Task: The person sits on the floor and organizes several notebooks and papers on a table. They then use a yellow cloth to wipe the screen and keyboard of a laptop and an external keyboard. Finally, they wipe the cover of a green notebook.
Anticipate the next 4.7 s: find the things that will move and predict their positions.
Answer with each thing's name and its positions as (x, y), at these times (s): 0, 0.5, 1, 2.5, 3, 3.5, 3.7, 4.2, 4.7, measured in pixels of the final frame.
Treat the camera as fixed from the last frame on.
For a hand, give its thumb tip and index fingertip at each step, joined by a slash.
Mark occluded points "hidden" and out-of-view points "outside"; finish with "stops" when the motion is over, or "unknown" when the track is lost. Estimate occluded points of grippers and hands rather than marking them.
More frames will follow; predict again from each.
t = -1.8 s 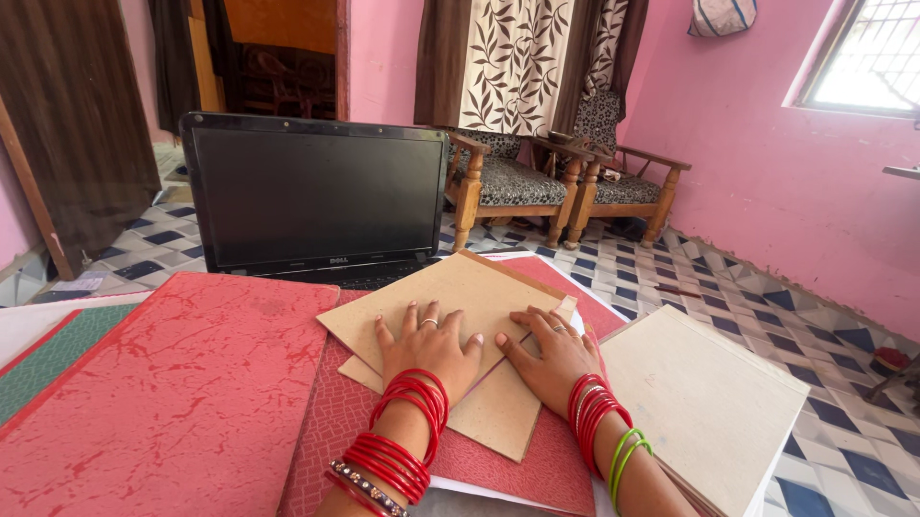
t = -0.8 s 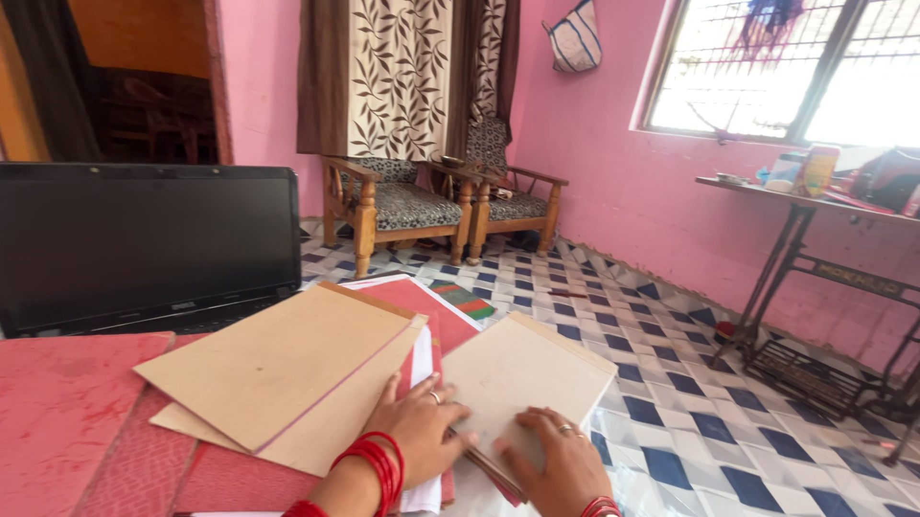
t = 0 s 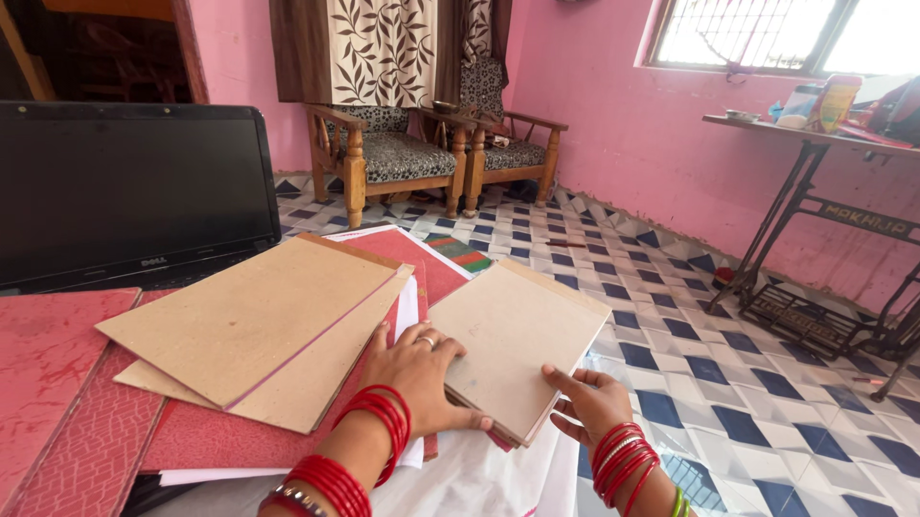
pale grey-beige notepad: (515, 342) (523, 351) (522, 370) outside outside outside stops
left hand: (489, 432)/(456, 350) (497, 358)/(437, 317) (497, 333)/(444, 324) outside/(663, 503) outside outside outside/(655, 497) (501, 427)/(497, 378) (457, 416)/(440, 346)
right hand: (547, 370)/(565, 377) (563, 387)/(570, 393) (580, 378)/(584, 395) outside outside outside outside (570, 394)/(593, 374) (577, 344)/(607, 334)

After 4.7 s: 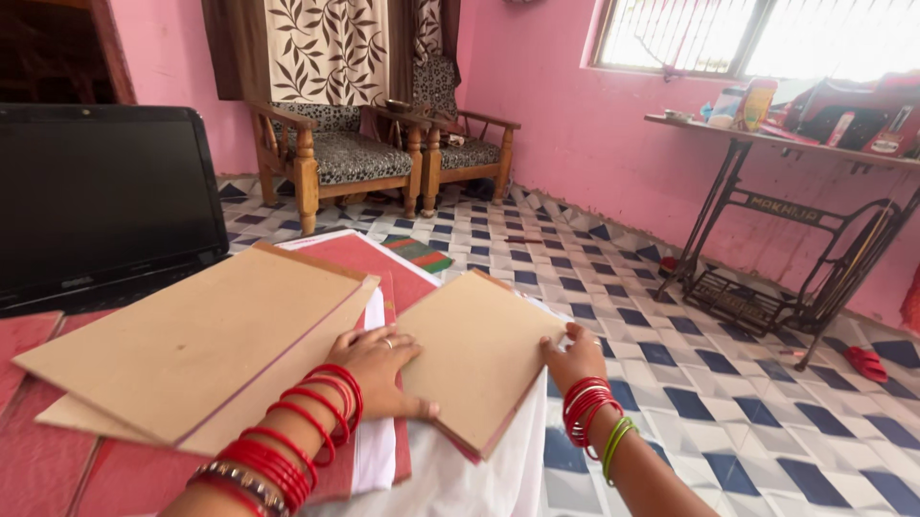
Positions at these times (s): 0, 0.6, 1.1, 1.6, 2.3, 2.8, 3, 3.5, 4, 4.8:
tan notepad with brown binding and pink cover: (474, 353) (470, 354) (495, 375) (522, 388) (543, 405) (552, 403) (624, 422) (731, 503) outside outside
left hand: (434, 416)/(414, 348) (436, 428)/(416, 344) (445, 408)/(414, 338) (433, 389)/(417, 344) (439, 350)/(436, 316) (447, 363)/(435, 348) (452, 373)/(429, 356) (640, 488)/(624, 427) outside/(644, 515) outside/(624, 465)
right hand: (545, 338)/(572, 328) (546, 310)/(573, 317) (568, 362)/(568, 370) (591, 384)/(587, 388) (579, 400)/(574, 398) (566, 435)/(576, 419) (654, 454)/(659, 435) outside outside (634, 454)/(634, 442)

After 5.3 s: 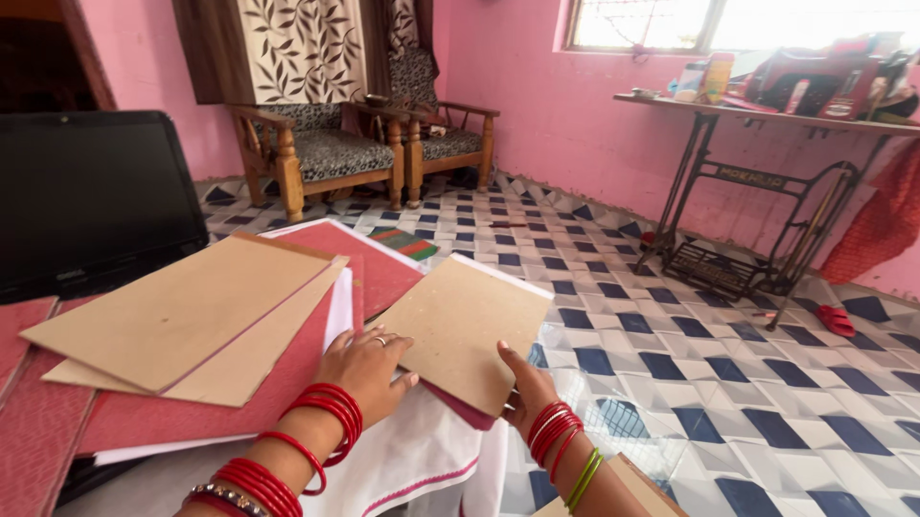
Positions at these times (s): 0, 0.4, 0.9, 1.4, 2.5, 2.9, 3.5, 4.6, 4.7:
tan notepad with white binding: (463, 330) (478, 335) (629, 405) outside outside stops
tan notepad with brown binding and purple edge: (180, 309) (180, 309) (180, 309) (180, 309) (180, 309) (180, 309) (197, 282) (184, 279) (196, 278)
left hand: (412, 378)/(406, 343) (405, 387)/(397, 342) (518, 465)/(522, 408) outside (509, 425)/(509, 382) (292, 363)/(292, 317) (155, 290)/(121, 274) (144, 284)/(130, 262) (148, 281)/(136, 257)
right hand: (502, 348)/(500, 360) (524, 362)/(528, 351) (667, 466)/(674, 433) outside (512, 410)/(540, 379) (327, 361)/(341, 322) (226, 327)/(240, 318) (273, 323)/(310, 309) (295, 313)/(333, 304)

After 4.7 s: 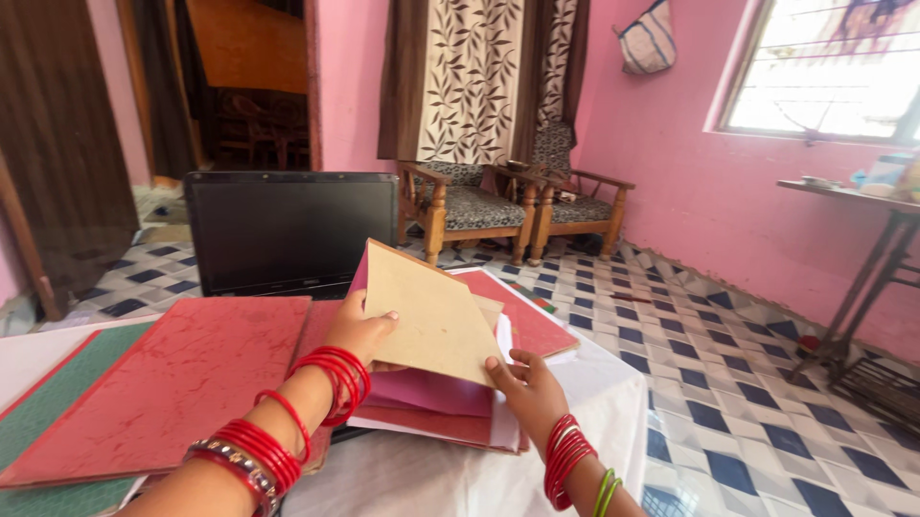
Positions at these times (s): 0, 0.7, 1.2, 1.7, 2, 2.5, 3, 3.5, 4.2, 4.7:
tan notepad with brown binding and purple edge: (428, 316) (512, 366) (530, 381) (734, 438) outside outside stops
plain tan notepad with beige binding: (487, 312) (487, 312) (487, 312) (487, 312) (487, 312) (487, 312) (487, 312) (487, 312) (418, 327) (410, 321)
left hand: (398, 312)/(387, 292) (475, 366)/(439, 339) (477, 352)/(460, 341) (614, 408)/(587, 369) outside outside outside (555, 441)/(550, 409) (392, 356)/(365, 336) (378, 316)/(355, 298)
right hand: (490, 356)/(510, 354) (569, 423)/(570, 423) (566, 425)/(601, 426) (737, 497)/(726, 467) outside outside outside (575, 455)/(596, 428) (453, 411)/(463, 389) (455, 401)/(472, 381)

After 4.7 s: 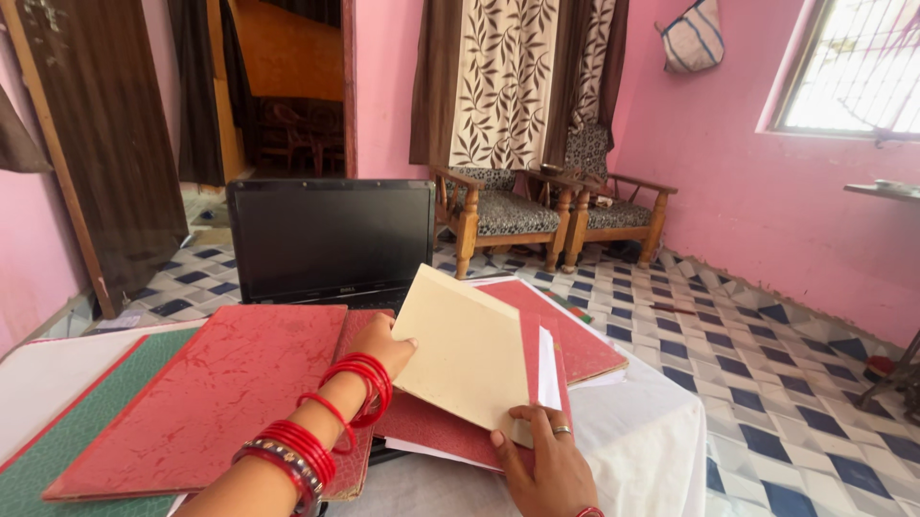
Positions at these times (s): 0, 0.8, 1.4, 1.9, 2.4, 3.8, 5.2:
plain tan notepad with beige binding: (463, 352) (686, 422) outside outside outside stops
red notebook with protruding white pages: (453, 428) (453, 428) (453, 428) (453, 428) (453, 428) (486, 397) (669, 469)
left hand: (417, 337)/(393, 317) (568, 399)/(558, 364) outside outside outside (450, 394)/(424, 369) (544, 468)/(549, 428)
right hand: (500, 432)/(516, 409) (723, 493)/(712, 457) outside outside outside (533, 448)/(560, 422) outside/(711, 512)

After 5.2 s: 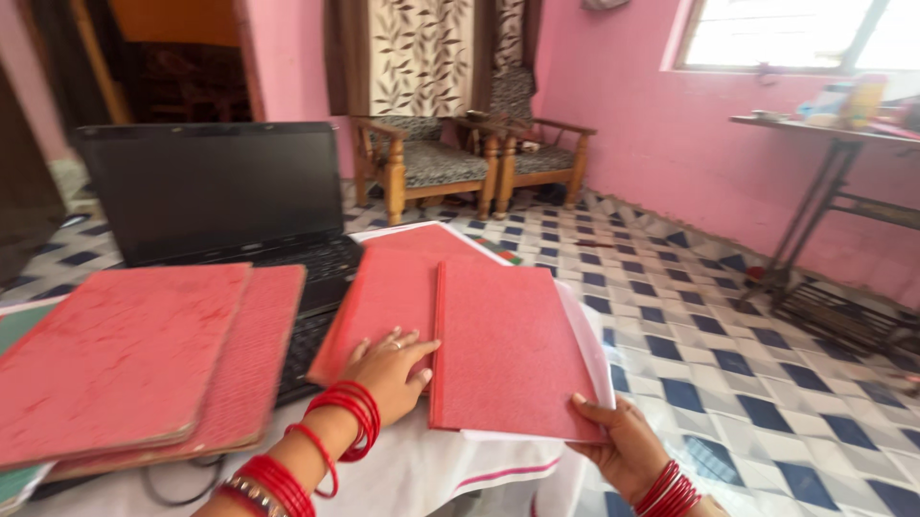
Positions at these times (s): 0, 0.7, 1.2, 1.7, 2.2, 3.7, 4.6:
red notebook with protruding white pages: (515, 352) outside outside outside outside hidden hidden
plain red notebook: (385, 304) (385, 304) (385, 304) (385, 304) (385, 304) (466, 347) (515, 376)
left hand: (428, 374)/(435, 341) outside/(713, 482) outside outside (538, 379)/(537, 348) (361, 366)/(350, 328) (382, 368)/(397, 341)
right hand: (580, 396)/(573, 391) outside outside outside (597, 419)/(618, 404) (460, 425)/(463, 380) (569, 412)/(563, 393)

